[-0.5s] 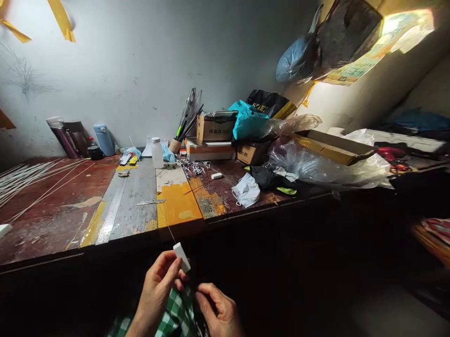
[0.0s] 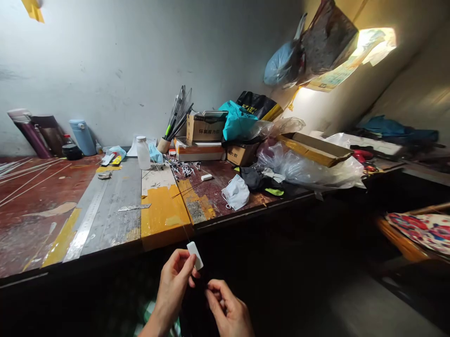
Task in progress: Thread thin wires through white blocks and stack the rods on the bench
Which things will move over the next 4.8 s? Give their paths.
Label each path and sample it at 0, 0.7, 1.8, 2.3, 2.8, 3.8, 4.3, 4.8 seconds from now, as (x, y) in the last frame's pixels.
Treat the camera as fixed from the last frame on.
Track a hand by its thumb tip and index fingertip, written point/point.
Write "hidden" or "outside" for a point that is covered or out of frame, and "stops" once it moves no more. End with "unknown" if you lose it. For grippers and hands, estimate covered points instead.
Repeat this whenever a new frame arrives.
white block with thin wire: (195, 256) (197, 250) (196, 254) (191, 242) (201, 253) (192, 246) stops
left hand: (197, 253)/(195, 259) (198, 245)/(196, 254) (198, 248)/(195, 259) (193, 237)/(191, 246) (204, 247)/(199, 258) (195, 240)/(191, 250) (194, 236)/(191, 246) (197, 240)/(193, 249)
right hand: (206, 290)/(204, 291) (206, 273)/(201, 278) (200, 278)/(194, 283) unknown

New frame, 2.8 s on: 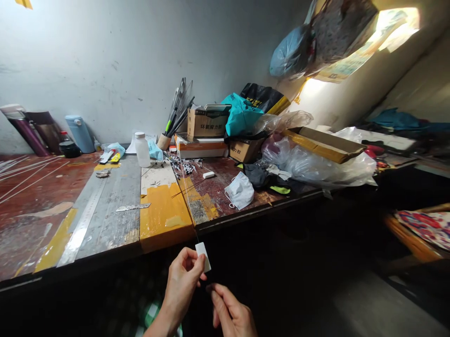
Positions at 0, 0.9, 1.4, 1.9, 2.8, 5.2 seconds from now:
white block with thin wire: (203, 256) (194, 248) (192, 244) (194, 245) (192, 247) (225, 327)
left hand: (206, 251)/(202, 261) (196, 243)/(193, 254) (196, 239)/(192, 249) (199, 243)/(194, 252) (196, 242)/(191, 253) outside/(246, 333)

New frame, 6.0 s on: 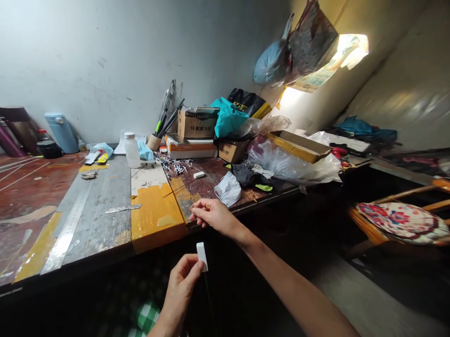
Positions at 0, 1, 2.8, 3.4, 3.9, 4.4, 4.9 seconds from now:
white block with thin wire: (202, 256) (186, 241) (183, 239) (181, 238) (185, 242) (185, 230) (185, 262)
left hand: (204, 260)/(207, 263) (188, 241)/(188, 249) (186, 239)/(184, 247) (183, 239)/(181, 246) (188, 241)/(186, 250) (184, 230)/(188, 230) (186, 268)/(190, 270)
right hand: (191, 209)/(190, 213) (197, 246)/(199, 255) (196, 289)/(190, 303) (183, 278)/(188, 284) (192, 279)/(193, 292) (208, 293)/(204, 298) (226, 227)/(213, 209)

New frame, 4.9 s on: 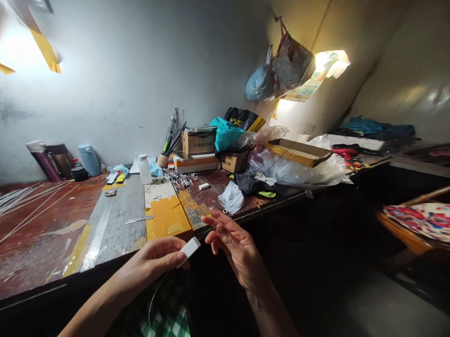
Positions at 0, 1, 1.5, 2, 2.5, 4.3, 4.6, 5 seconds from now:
white block with thin wire: (188, 250) (146, 282) (139, 282) (130, 283) (79, 289) hidden (101, 290) (95, 267)
left hand: (189, 252)/(193, 257) (145, 286)/(148, 292) (135, 290)/(135, 296) (126, 293)/(129, 295) (78, 283)/(82, 303) (83, 238)/(93, 229) (84, 219)/(86, 212) (96, 229)/(100, 228)
right hand: (218, 223)/(209, 211) (183, 235)/(178, 236) (163, 239)/(169, 247) (152, 241)/(162, 249) (114, 253)/(107, 253) unknown

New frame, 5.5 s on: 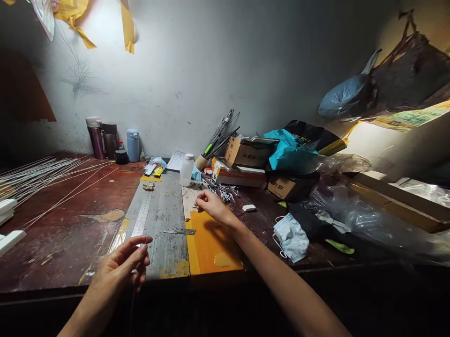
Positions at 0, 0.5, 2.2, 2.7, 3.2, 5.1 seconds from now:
white block with thin wire: (134, 295) (156, 315) outside (199, 310) (124, 293) hidden
short flat metal blade: (180, 231) (180, 231) (180, 231) (180, 231) (176, 231) (185, 291)
left hand: (149, 245)/(149, 240) (177, 260)/(178, 255) unknown
right hand: (192, 202)/(191, 200) (192, 223)/(190, 227) (246, 206)/(243, 208) (211, 247)/(204, 245) (189, 234)/(187, 234) (208, 315)/(200, 307)

